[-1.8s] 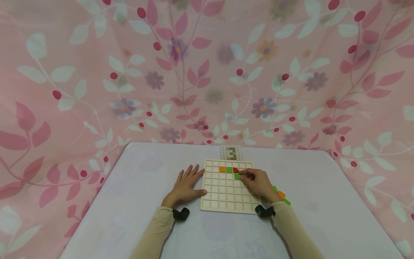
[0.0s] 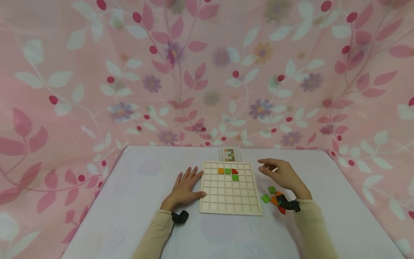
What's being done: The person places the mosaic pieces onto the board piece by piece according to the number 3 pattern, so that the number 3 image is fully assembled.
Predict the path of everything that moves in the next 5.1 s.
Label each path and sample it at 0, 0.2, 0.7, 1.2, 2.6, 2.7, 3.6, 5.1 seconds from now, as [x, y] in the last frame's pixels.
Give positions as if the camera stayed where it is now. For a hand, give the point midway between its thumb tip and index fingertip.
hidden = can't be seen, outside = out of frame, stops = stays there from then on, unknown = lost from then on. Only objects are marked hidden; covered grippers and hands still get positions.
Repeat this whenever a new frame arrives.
orange square tile: [278, 194] [278, 194] [278, 194] hidden [277, 185] [278, 186] [276, 183] [248, 178]
right hand: [258, 168] [264, 167] [271, 185] [274, 191] [277, 188] [279, 190] [279, 189] [249, 182]

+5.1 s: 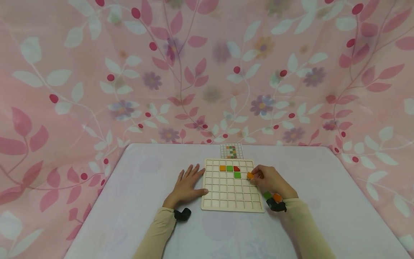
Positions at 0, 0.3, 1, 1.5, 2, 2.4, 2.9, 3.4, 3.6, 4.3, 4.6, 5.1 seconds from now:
orange square tile: [250, 176] [248, 177] [240, 180] stops
green square tile: [287, 200] [287, 200] [287, 200] [287, 200] [287, 200] [287, 200] [287, 200] [291, 203] [292, 203] [292, 201] [288, 199] [272, 193]
right hand: [251, 179] [249, 181] [241, 183] [239, 184] [239, 183] [247, 179] [278, 192] [290, 203] [292, 208] [294, 204] [290, 201] [276, 194]

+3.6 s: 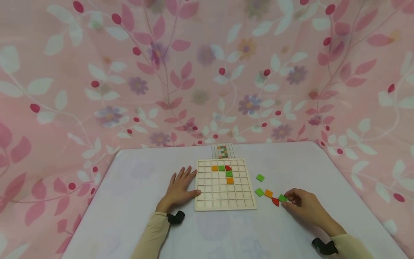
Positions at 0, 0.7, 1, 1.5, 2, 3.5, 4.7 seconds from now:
green square tile: [282, 198] [283, 196] [278, 194] [263, 189] [251, 187] [225, 181] [222, 181]
right hand: [283, 202] [285, 199] [280, 196] [266, 190] [253, 187] [225, 182] [222, 183]

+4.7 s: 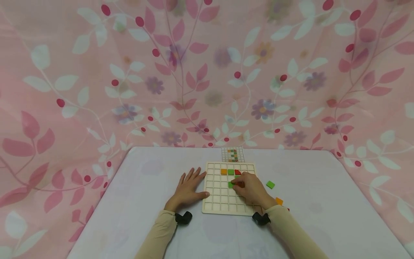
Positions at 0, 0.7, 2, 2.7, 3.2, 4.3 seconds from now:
green square tile: [270, 185] [270, 185] [270, 185] [273, 185] [274, 186] [256, 191]
right hand: [231, 186] [245, 184] [274, 188] [275, 187] [276, 187] [258, 191]

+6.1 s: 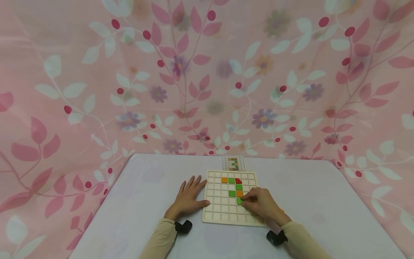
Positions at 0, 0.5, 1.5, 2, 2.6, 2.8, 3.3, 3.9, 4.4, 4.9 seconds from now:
right hand: [240, 203] [240, 203] [258, 197] [277, 211] [283, 218] [279, 217] [274, 215] [268, 213] [268, 214] [274, 216]

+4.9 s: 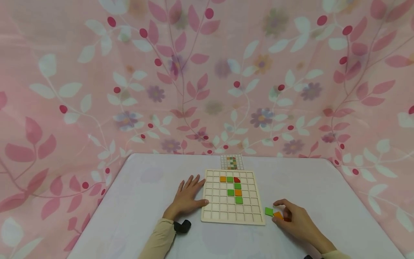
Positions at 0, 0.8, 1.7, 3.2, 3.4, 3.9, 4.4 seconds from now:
red quarter-circle tile: [287, 219] [286, 218] [263, 206] [237, 208] stops
right hand: [272, 214] [286, 222] [263, 209] [236, 210] stops

